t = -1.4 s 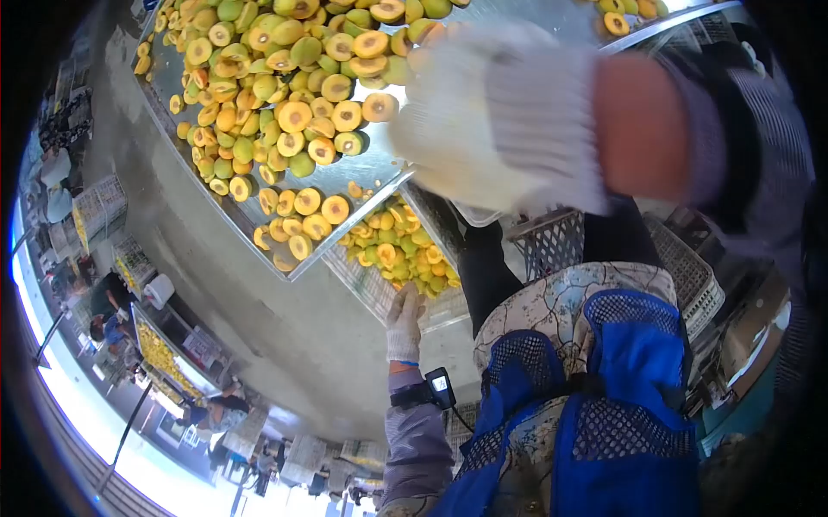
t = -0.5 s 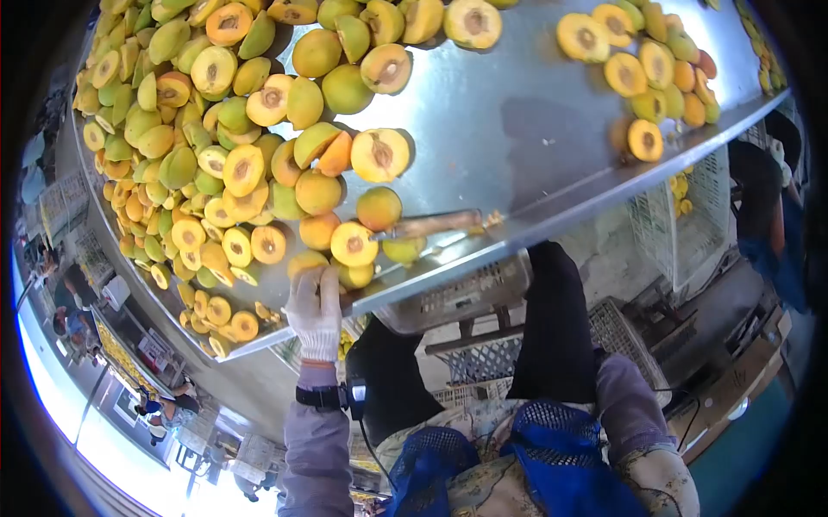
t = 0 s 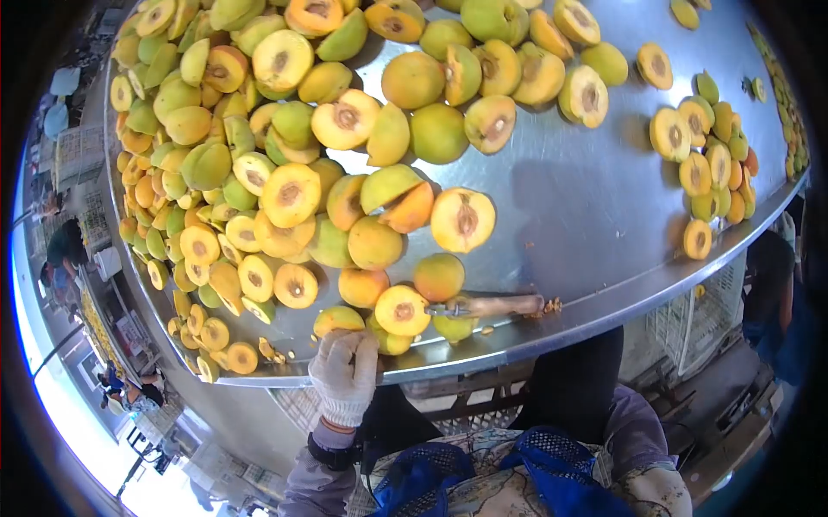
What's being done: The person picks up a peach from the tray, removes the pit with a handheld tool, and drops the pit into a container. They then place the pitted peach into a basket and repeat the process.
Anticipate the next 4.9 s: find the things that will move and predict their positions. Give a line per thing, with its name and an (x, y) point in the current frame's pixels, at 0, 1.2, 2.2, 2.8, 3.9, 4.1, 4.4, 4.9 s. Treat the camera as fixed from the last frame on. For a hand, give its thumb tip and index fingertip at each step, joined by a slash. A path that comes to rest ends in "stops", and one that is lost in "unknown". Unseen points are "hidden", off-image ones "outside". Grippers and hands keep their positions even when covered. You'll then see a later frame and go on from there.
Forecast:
pitting tool with metal loop: (489, 306) (489, 306) (470, 295) (534, 256) (535, 256) (555, 273) (451, 452) (443, 495)
yellow peach half: (462, 218) (462, 218) (462, 218) (462, 218) (393, 391) (386, 442) (392, 473) (382, 510)
left hand: (369, 341)/(363, 340) (424, 387)/(382, 357) (424, 381)/(383, 358) (420, 389)/(387, 358) (402, 430)/(371, 372) (385, 470)/(371, 427) (382, 500)/(382, 465) outside/(360, 510)
right hand: (563, 368)/(559, 372) (628, 328)/(627, 318) (471, 336)/(483, 305) (535, 306)/(554, 289) (534, 302)/(552, 276) (538, 326)/(547, 295) (456, 481)/(456, 486) outside

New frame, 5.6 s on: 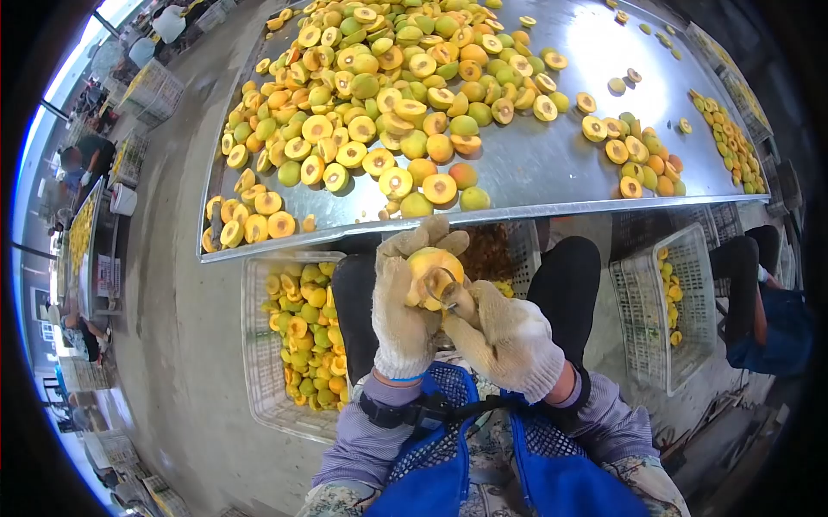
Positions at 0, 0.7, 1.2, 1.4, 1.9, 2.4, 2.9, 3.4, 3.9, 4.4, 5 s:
pitting tool with metal loop: (458, 299) (486, 308) (503, 324) (506, 329) (516, 337) (512, 330) (466, 309) (463, 268) (467, 269) (478, 281) (477, 294)
yellow peach half: (435, 277) (489, 271) (522, 288) (509, 290) (479, 294) (453, 298) hidden hidden hidden hidden hidden
yellow-green peach half: (396, 182) (396, 182) (396, 182) (396, 182) (396, 182) (396, 182) (396, 182) (395, 168) (404, 204) (418, 250) (437, 266)
left hand: (391, 258)/(422, 231) (482, 254)/(495, 240) (526, 295)/(527, 277) (522, 283)/(532, 266) (532, 272)/(546, 266) (423, 251)/(461, 259) (393, 220)/(381, 204) (410, 174)/(394, 161) (389, 200)/(413, 179) (402, 231)/(423, 217) (463, 270)/(443, 234)
right hand: (452, 326)/(466, 303) (473, 332)/(477, 346) (523, 338)/(515, 375) (525, 342)/(518, 378) (527, 351)/(521, 374) (525, 373)/(512, 385) (479, 327)/(462, 335) (470, 288)/(478, 313) (464, 293)/(470, 310) (473, 310)/(476, 310) (470, 316)/(478, 305)

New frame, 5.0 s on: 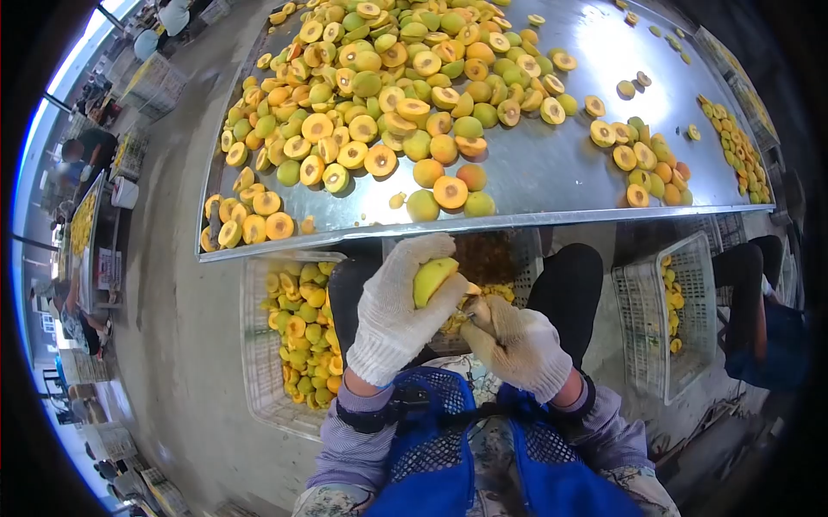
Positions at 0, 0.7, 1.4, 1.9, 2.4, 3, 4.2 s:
pitting tool with metal loop: (476, 309) (476, 320) (490, 315) (474, 321) (476, 321) (491, 336) (515, 399)
yellow-green peach half: (436, 280) (446, 293) (474, 294) (436, 284) (448, 291) (486, 296) (515, 370)
left hand: (462, 286)/(443, 248) (395, 257)/(451, 249) (445, 256)/(476, 234) (439, 282)/(447, 250) (410, 269)/(442, 247) (474, 297)/(487, 266) (531, 372)/(559, 345)
right hand: (468, 332)/(477, 320) (466, 350)/(475, 344) (473, 348)/(471, 348) (470, 351)/(474, 345) (464, 349)/(470, 336) (474, 364)/(479, 381) (534, 419)/(520, 442)

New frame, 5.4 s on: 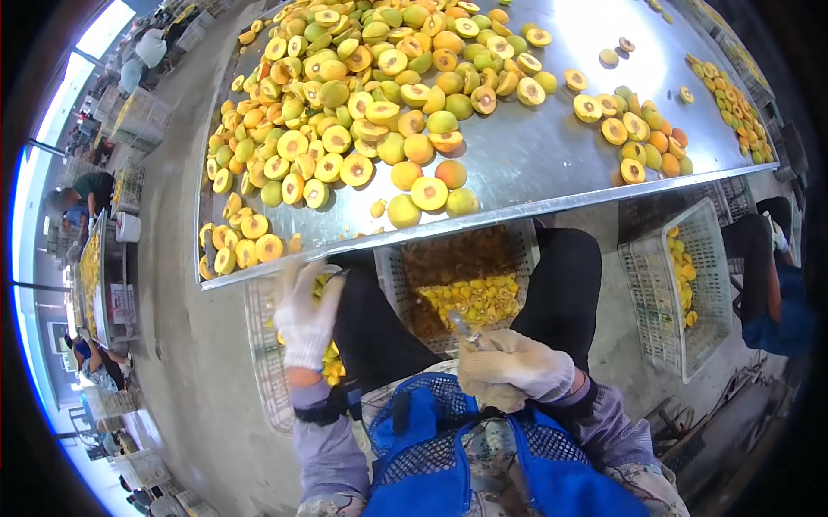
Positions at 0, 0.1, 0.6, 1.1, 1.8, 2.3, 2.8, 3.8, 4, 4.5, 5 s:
pitting tool with metal loop: (466, 335) (453, 331) (460, 304) (463, 302) (497, 293) (459, 323) (463, 344) (496, 345) (499, 340) (498, 351) (497, 343)
greenish peach half: (404, 211) (404, 211) (391, 206) (440, 274) (439, 302) (430, 298) (448, 302) (483, 306) (489, 303) (477, 315) (487, 307)
left hand: (326, 283)/(313, 270) (380, 243)/(360, 224) (380, 187)/(391, 185) (404, 248)/(442, 231) (447, 304)/(447, 263) (384, 278)/(423, 255) (420, 303)/(439, 268) (511, 315)/(522, 285) (502, 292)/(519, 275) (515, 305)/(521, 279) (500, 290)/(516, 275)
right hand: (464, 363)/(476, 386) (449, 360)/(462, 381) (451, 328)/(461, 344) (448, 325)/(456, 329) (472, 321)/(482, 329) (444, 350)/(457, 342) (448, 364)/(441, 363) (511, 365)/(503, 390) (503, 357)/(507, 388) (510, 359)/(509, 390) (496, 347)/(495, 379)

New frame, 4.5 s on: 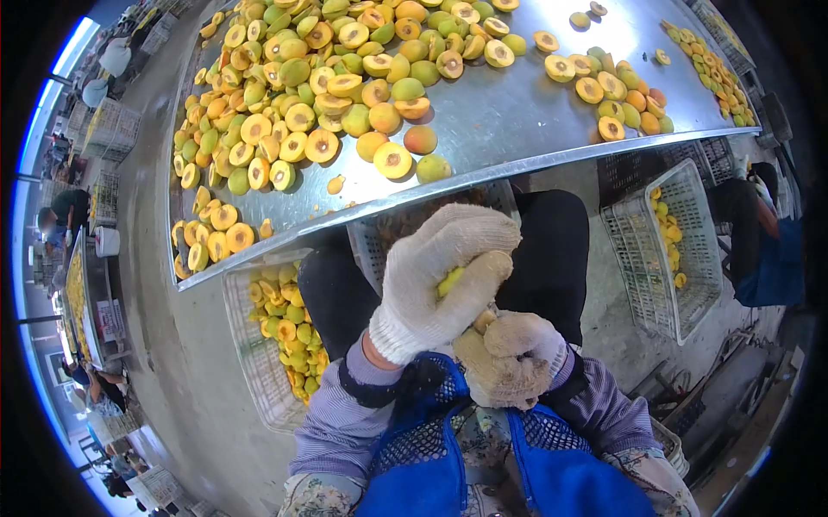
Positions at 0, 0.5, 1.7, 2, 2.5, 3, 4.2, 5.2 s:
pitting tool with metal loop: (484, 319) (481, 311) (467, 274) (461, 275) (467, 282) (461, 285) (472, 303) (461, 300)
golden peach half: (392, 160) (392, 160) (402, 160) (437, 217) (428, 247) (439, 258) (465, 266) (444, 269)
left hand: (497, 264)/(501, 236) (479, 248)/(496, 232) (409, 167)/(383, 142) (436, 230)/(428, 193) (452, 251)/(435, 214) (396, 230)/(436, 213) (431, 247)/(457, 215) (390, 247)/(429, 221)
right hand: (497, 328)/(500, 363) (480, 315)/(483, 352) (457, 297)/(466, 323) (452, 292)/(465, 306) (460, 307)/(463, 300) (450, 313)/(461, 315) (453, 335)/(465, 352) (448, 336)/(453, 331)

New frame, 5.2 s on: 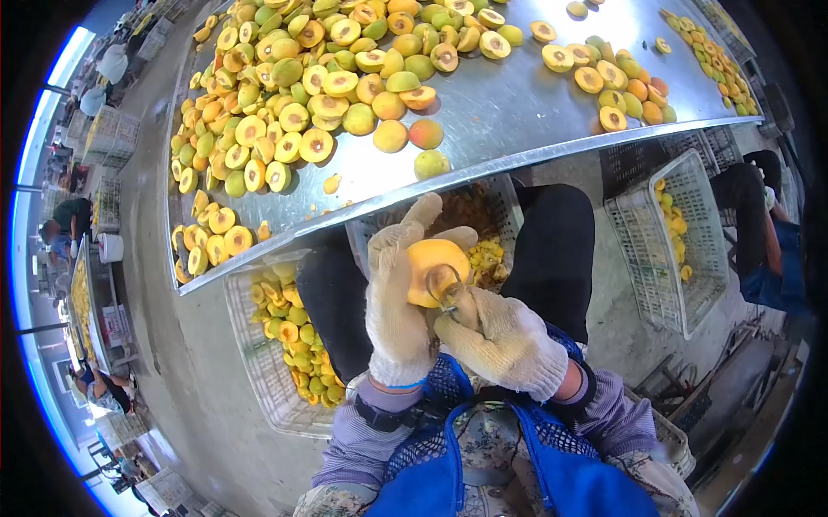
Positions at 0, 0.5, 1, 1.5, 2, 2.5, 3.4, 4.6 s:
pitting tool with metal loop: (458, 301) (472, 339) (454, 342) (446, 306) (464, 280) (464, 277) (471, 287) (486, 350)
golden peach half: (437, 271) (473, 307) (444, 310) hidden hidden hidden hidden hidden
orange peach half: (391, 136) (391, 136) (391, 136) (391, 136) (406, 153) (436, 249) (462, 264) (513, 319)
left hand: (380, 250)/(421, 221) (455, 287)/(481, 275) (396, 250)/(456, 268) (331, 228)/(318, 214) (405, 146)/(409, 139) (401, 205)/(448, 206) (457, 223)/(479, 210) (486, 311)/(526, 281)
right hand: (444, 339)/(450, 333) (456, 371)/(470, 388) (468, 384)/(452, 390) (438, 333)/(455, 347) (453, 304)/(471, 319) (450, 306)/(464, 300) (462, 320)/(470, 343) (488, 370)/(490, 392)

